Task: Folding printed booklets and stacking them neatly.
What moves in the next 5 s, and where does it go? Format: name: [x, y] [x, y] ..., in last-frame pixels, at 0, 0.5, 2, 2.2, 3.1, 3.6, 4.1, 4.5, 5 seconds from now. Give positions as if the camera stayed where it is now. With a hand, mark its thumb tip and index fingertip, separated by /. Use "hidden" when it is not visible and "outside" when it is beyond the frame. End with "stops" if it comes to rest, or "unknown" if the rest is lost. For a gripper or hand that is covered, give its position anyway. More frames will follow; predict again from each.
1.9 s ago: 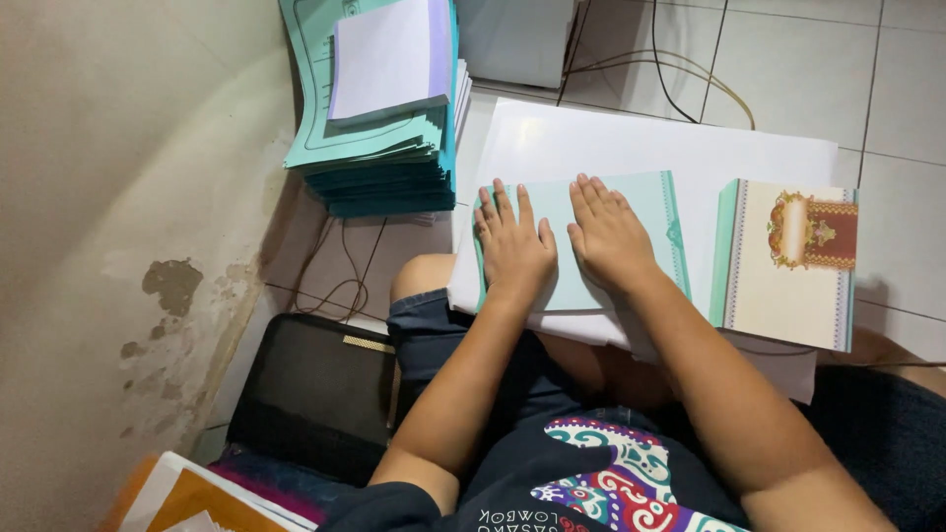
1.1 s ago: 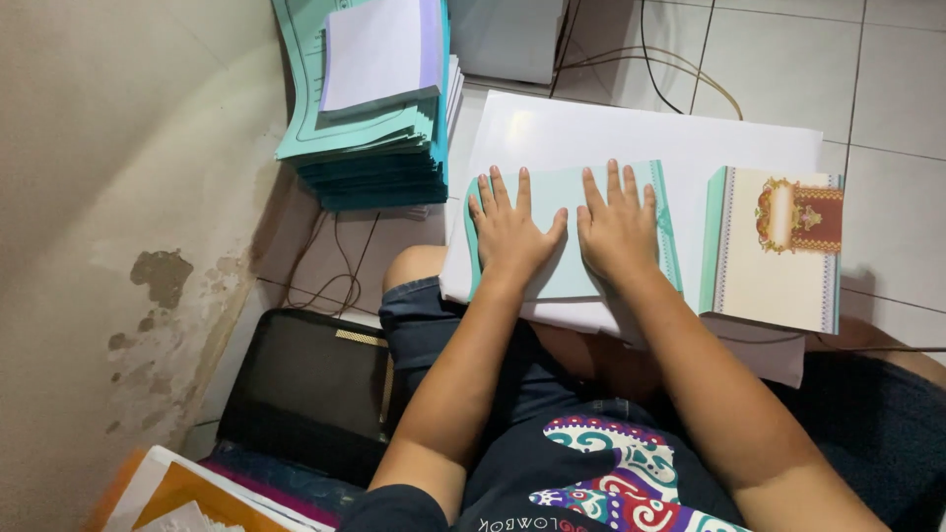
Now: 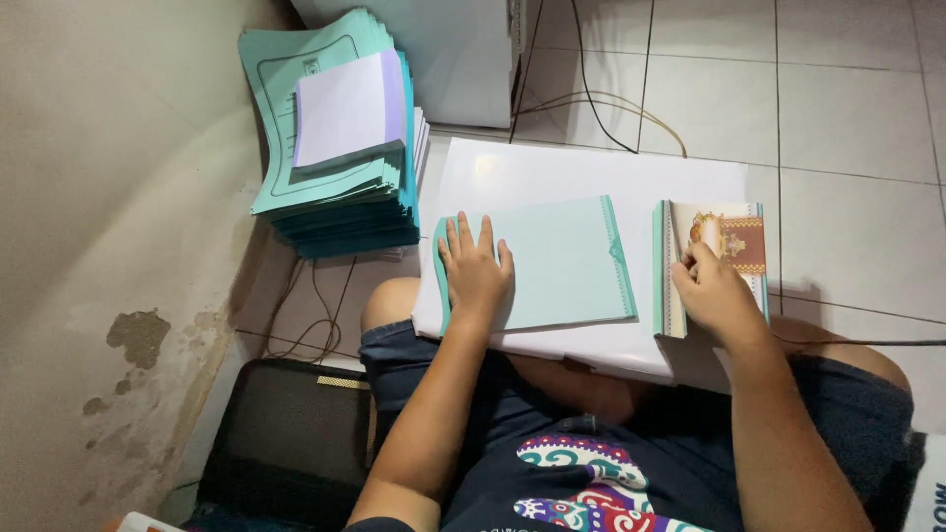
cream ornate booklet with mint-green inside: [717, 266] [564, 276] [534, 261] [533, 258] [541, 260] [540, 264] stops
left hand: [502, 245]/[487, 219] [478, 277]/[523, 266] [471, 276]/[452, 273] [473, 274]/[456, 271] [476, 277]/[460, 272] [476, 281]/[451, 268] [511, 281]/[487, 248] [507, 255]/[478, 227] [499, 250]/[478, 223]
right hand: [676, 269]/[685, 272] [615, 286]/[604, 288] [614, 277]/[627, 268] [612, 280]/[623, 267] [584, 277]/[616, 212] [519, 281]/[529, 238] [525, 278]/[536, 236] [527, 263]/[539, 222] [532, 260]/[541, 221]

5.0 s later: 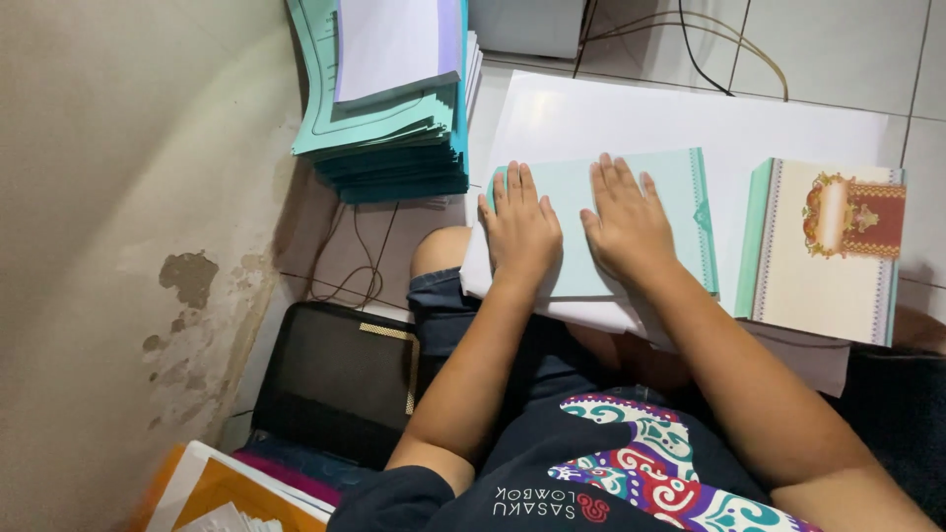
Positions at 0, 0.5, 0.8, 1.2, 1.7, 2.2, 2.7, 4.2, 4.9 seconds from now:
cream ornate booklet with mint-green inside: [828, 250] [828, 250] [828, 250] [828, 250] [828, 250] [828, 250] [828, 247] [591, 194] [579, 209]
left hand: [546, 200]/[524, 168] [539, 194]/[519, 172] [545, 195]/[516, 168] [590, 231]/[589, 190] [576, 210]/[550, 169] [569, 212]/[572, 189] [560, 213]/[568, 189] [569, 211]/[495, 160] [520, 224]/[494, 220]
right hand: [582, 213]/[596, 169] [603, 212]/[644, 175] [581, 200]/[582, 161] [592, 233]/[599, 192] [588, 202]/[587, 166] [725, 234]/[770, 235] [748, 236]/[763, 254] [670, 205]/[672, 211] [665, 223]/[681, 223]

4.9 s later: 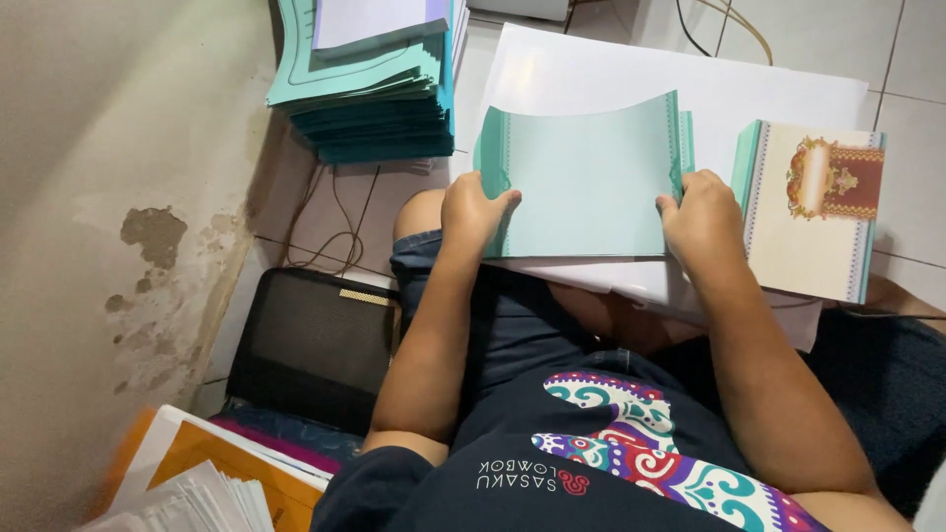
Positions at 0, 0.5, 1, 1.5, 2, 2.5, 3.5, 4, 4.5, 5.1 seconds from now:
stack of unfolded mint-green sheets: [593, 192] [593, 192] [593, 192] [593, 192] [593, 192] [593, 192] [593, 192] [593, 192] [575, 199] [635, 181]
cream ornate booklet with mint-green inside: [582, 182] [586, 183] [594, 182] [595, 191] [595, 191] [595, 191] [595, 191] [595, 191] [578, 199] [635, 181]
left hand: [518, 198]/[491, 193] [520, 199]/[494, 192] [522, 202]/[496, 192] [557, 192]/[526, 133] [575, 194]/[551, 155] [549, 172]/[524, 133] [560, 228]/[543, 185] [530, 177]/[493, 149] [477, 182]/[469, 164] [513, 183]/[507, 153]
right hand: [667, 200]/[684, 200] [671, 201]/[685, 203] [667, 203]/[724, 148] [578, 210]/[596, 162] [579, 178]/[588, 135] [580, 162]/[584, 121] [592, 186]/[596, 145] [604, 197]/[644, 158] [631, 187]/[688, 144] [735, 197]/[745, 159]

